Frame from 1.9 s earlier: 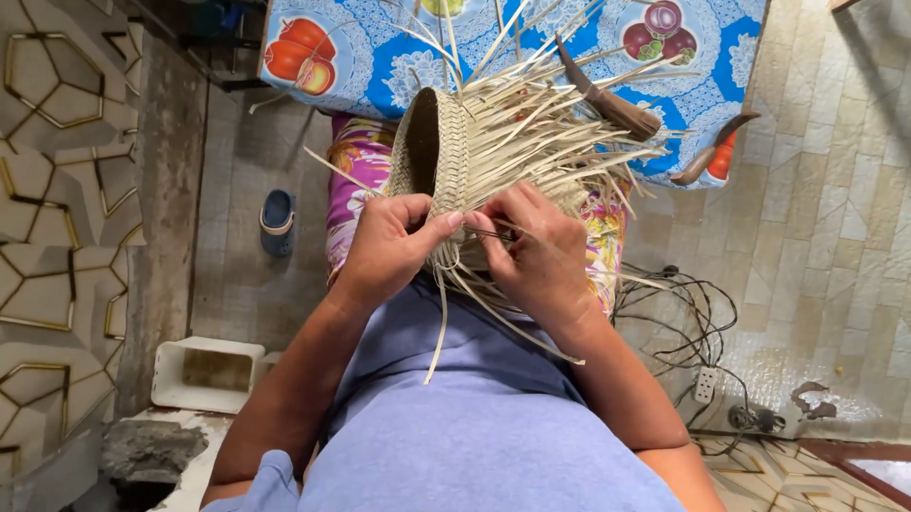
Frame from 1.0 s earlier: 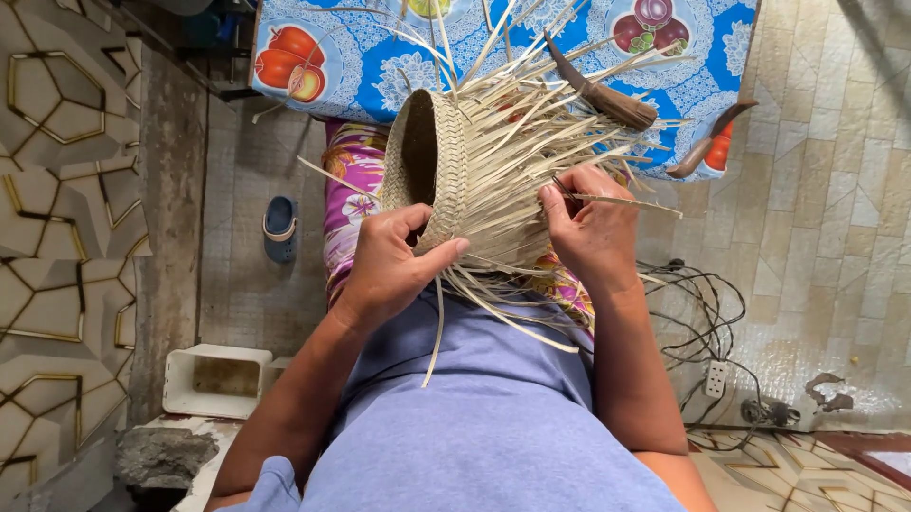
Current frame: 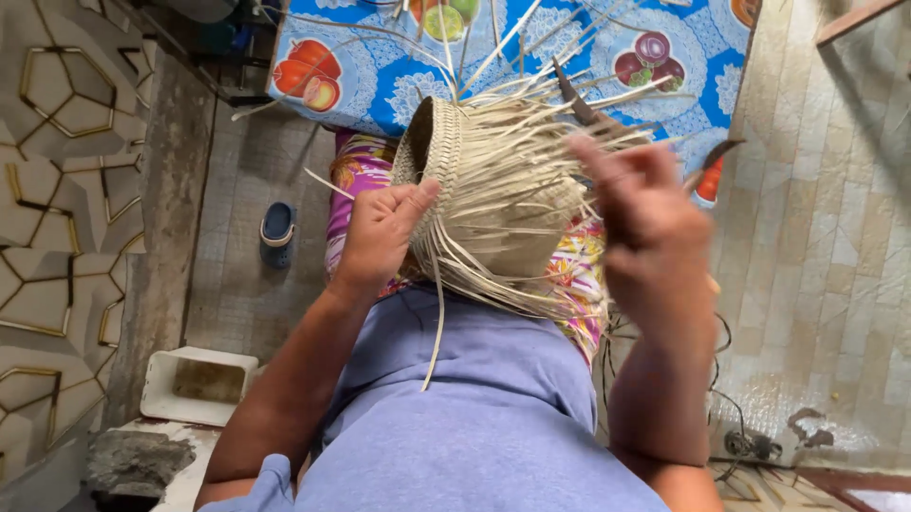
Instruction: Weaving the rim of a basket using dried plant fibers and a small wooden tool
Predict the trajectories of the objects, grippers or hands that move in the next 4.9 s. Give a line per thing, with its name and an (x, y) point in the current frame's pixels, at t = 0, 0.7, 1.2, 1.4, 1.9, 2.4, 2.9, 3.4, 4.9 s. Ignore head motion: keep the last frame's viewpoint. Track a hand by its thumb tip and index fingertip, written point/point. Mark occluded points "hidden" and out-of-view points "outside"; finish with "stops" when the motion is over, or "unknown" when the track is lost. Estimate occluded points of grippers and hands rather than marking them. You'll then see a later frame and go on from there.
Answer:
awl with light wooden handle: (707, 282) (607, 229) (583, 207) (587, 200) (590, 201) (592, 217) (599, 206) (597, 210) (531, 218)
knife with dark wooden handle: (591, 117) (591, 117) (591, 117) (591, 117) (591, 117) (591, 117) (591, 117) (591, 117) (553, 199)
left hand: (433, 183)/(395, 222) (440, 197)/(394, 232) (447, 203)/(436, 239) (441, 239)/(435, 182) (441, 322)/(444, 321) (421, 230)/(423, 269) (366, 266)/(364, 299) (449, 219)/(449, 219) (474, 234)/(467, 219)
right hand: (620, 215)/(578, 137) (495, 214)/(471, 218) (469, 224)/(481, 231) (471, 214)/(490, 218) (468, 214)/(481, 218) (478, 198)/(508, 185) (494, 193)/(495, 200) (484, 210)/(492, 220) (553, 204)/(546, 247)

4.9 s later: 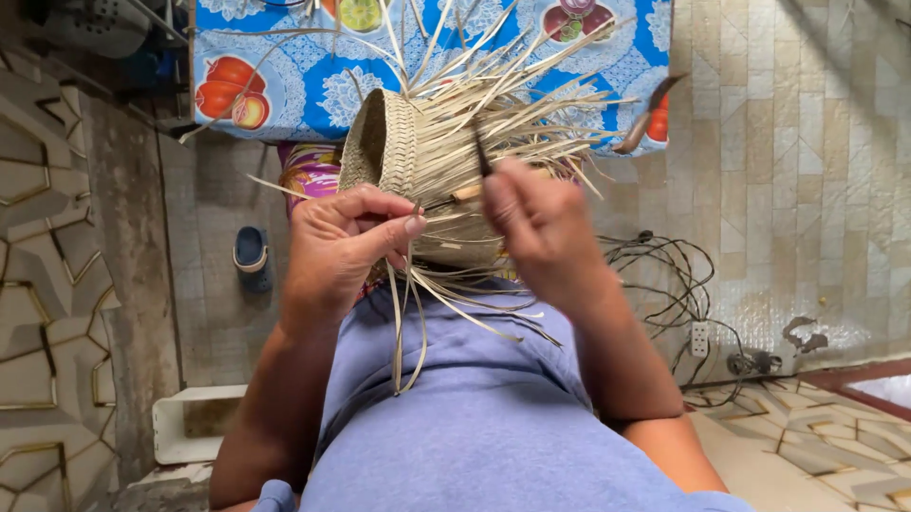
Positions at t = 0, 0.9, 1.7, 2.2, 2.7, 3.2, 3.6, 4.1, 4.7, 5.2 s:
awl with light wooden handle: (467, 193) (467, 193) (467, 193) (467, 193) (467, 193) (467, 193) (542, 175) (540, 169) (560, 167) (530, 181)
knife with dark wooden handle: (488, 174) (452, 195) (576, 48) (588, 71) stops
left hand: (422, 223)/(413, 210) (442, 233)/(439, 219) (365, 203)/(367, 206) (396, 217)/(397, 220) (408, 244)/(407, 239) (412, 253)/(412, 256) (376, 229)/(367, 234) (375, 229)/(371, 233) (377, 226)/(377, 229) (377, 223)/(372, 224)
right hand: (487, 179)/(493, 223) (451, 199)/(453, 257) (562, 42)/(560, 79) (472, 133)/(464, 121) (412, 242)/(414, 235) (450, 246)/(461, 248) (433, 205)/(441, 206) (436, 204)/(415, 208) (462, 200)/(413, 207) (433, 218)/(434, 203)

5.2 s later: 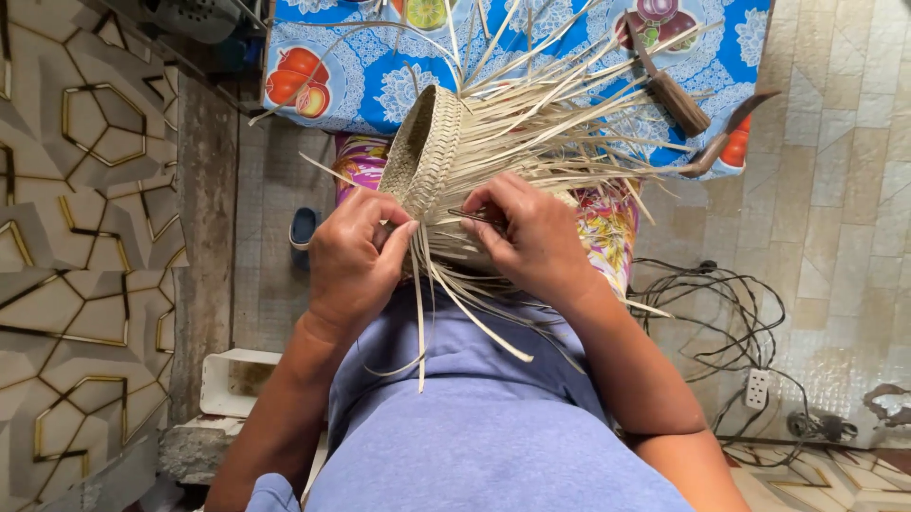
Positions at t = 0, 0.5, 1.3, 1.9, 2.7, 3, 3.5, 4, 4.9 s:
woven straw basket: (464, 171) (467, 170) (470, 176) (465, 182) (466, 186) (466, 186) (466, 186) (459, 189) (442, 189)
awl with light wooden handle: (567, 199) hidden hidden hidden hidden (624, 166) (618, 165) (615, 181) (605, 226)
left hand: (409, 223)/(403, 223) (429, 213)/(411, 187) (441, 206)/(429, 239) (439, 203)/(387, 232) (439, 218)/(417, 245) (434, 212)/(418, 241) (440, 235)/(432, 243) (423, 173)/(377, 217) (420, 180)/(375, 223)
right hand: (465, 224)/(468, 209) (454, 222)/(463, 211) (447, 228)/(452, 225) (619, 181)/(609, 241) (538, 187)/(553, 193) (599, 173)/(611, 181) (600, 175)/(607, 185) outside (483, 209)/(454, 210)

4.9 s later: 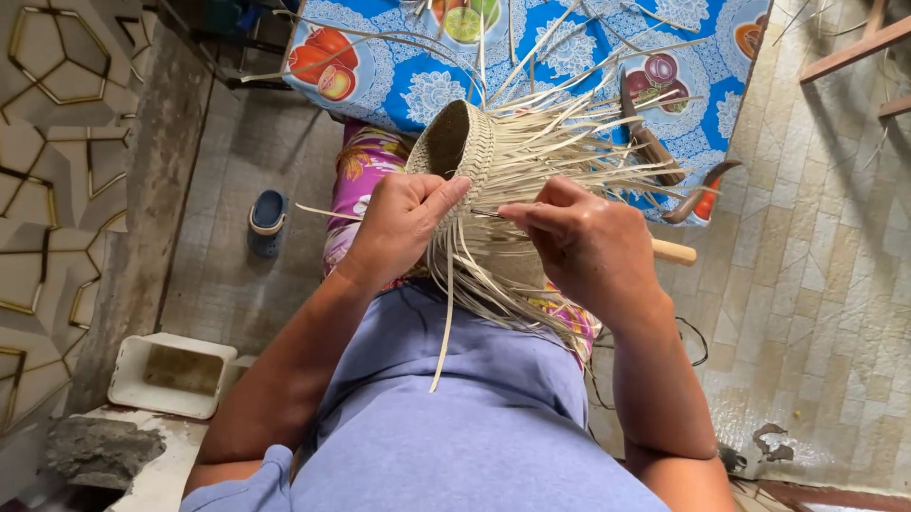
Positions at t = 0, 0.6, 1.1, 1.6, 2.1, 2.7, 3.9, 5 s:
woven straw basket: (487, 192) (494, 195) (494, 191) (491, 186) (500, 185) (507, 189) (493, 187) (496, 190)
awl with light wooden handle: (652, 247) (628, 221) (606, 214) (604, 217) (600, 223) (608, 224) (597, 217) (612, 221)
left hand: (466, 181)/(415, 215) (466, 194)/(444, 234) (458, 246)/(467, 178) (480, 276)/(469, 297) (469, 243)/(466, 223) (467, 246)/(458, 246) (429, 225)/(424, 225) (433, 223)/(431, 225)
right hand: (524, 218)/(498, 214) (509, 221)/(496, 225) (491, 218)/(496, 222) (490, 220)/(496, 211) (479, 217)/(481, 222) (488, 238)/(486, 254) (497, 217)/(471, 220) (522, 217)/(470, 218)

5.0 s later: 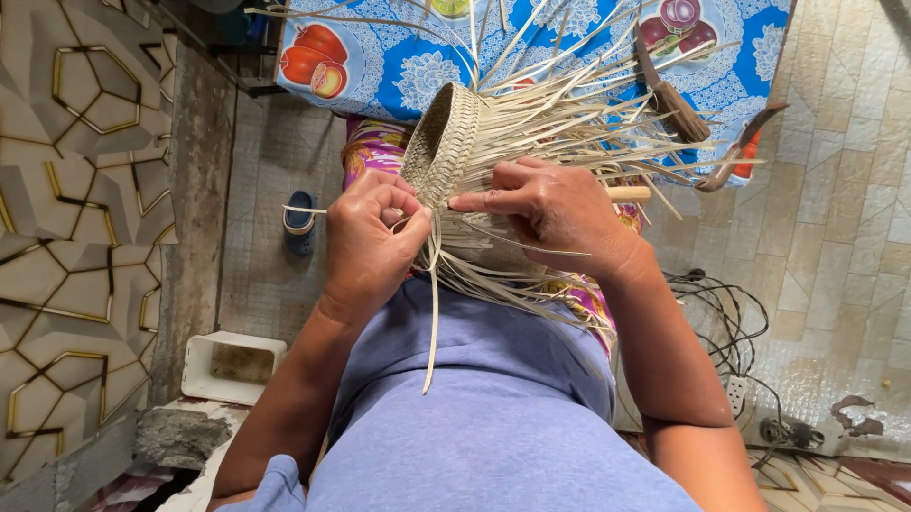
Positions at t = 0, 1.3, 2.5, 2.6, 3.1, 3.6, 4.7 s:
awl with light wooden handle: (609, 195) (619, 213) (891, 417) (859, 407) (635, 226) (608, 171) (599, 189)
left hand: (421, 214)/(419, 217) (436, 206)/(430, 206) (436, 202)/(427, 211) (438, 203)/(426, 208) (441, 210)/(425, 185) (439, 213)/(429, 198) (429, 217)/(419, 224)
right hand: (512, 199)/(454, 206) (526, 219)/(482, 216) (836, 359)/outside (678, 383)/(888, 417) (514, 206)/(492, 212) (496, 201)/(482, 209) (488, 203)/(469, 206)

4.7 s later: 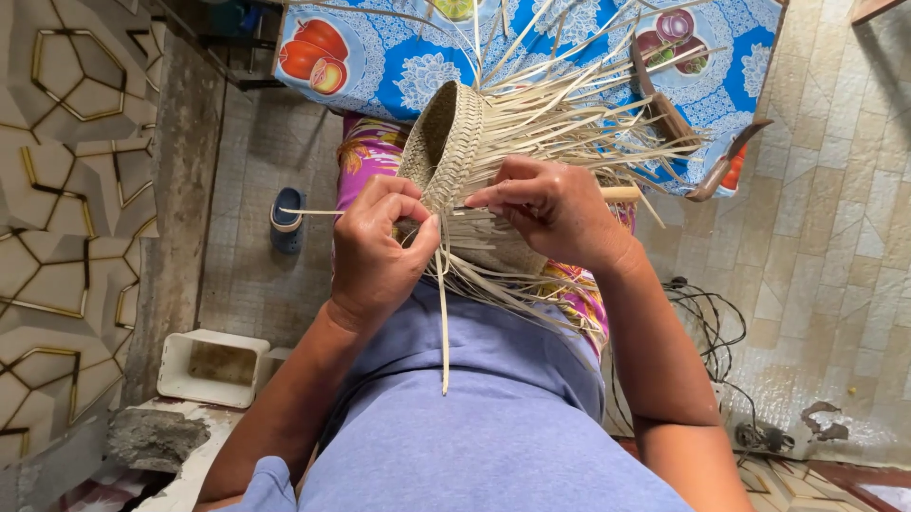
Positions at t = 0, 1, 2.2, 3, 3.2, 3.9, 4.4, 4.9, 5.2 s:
awl with light wooden handle: (604, 195) (588, 195) (590, 183) (615, 209) (618, 227) (633, 235) (642, 240) (615, 173) (620, 176)
left hand: (433, 217)/(423, 224) (467, 213)/(453, 216) (414, 228)/(413, 232) (435, 218)/(433, 218) (417, 224)/(412, 221) (453, 202)/(442, 192) (441, 206)/(429, 225) (456, 226)/(440, 227) (465, 226)/(445, 231)
right hand: (493, 205)/(474, 207) (467, 216)/(476, 213) (488, 206)/(451, 211) (510, 216)/(457, 210) (517, 216)/(472, 200) (480, 216)/(488, 210) (542, 189)/(551, 197) (590, 181)/(599, 187) (600, 185)/(603, 191)

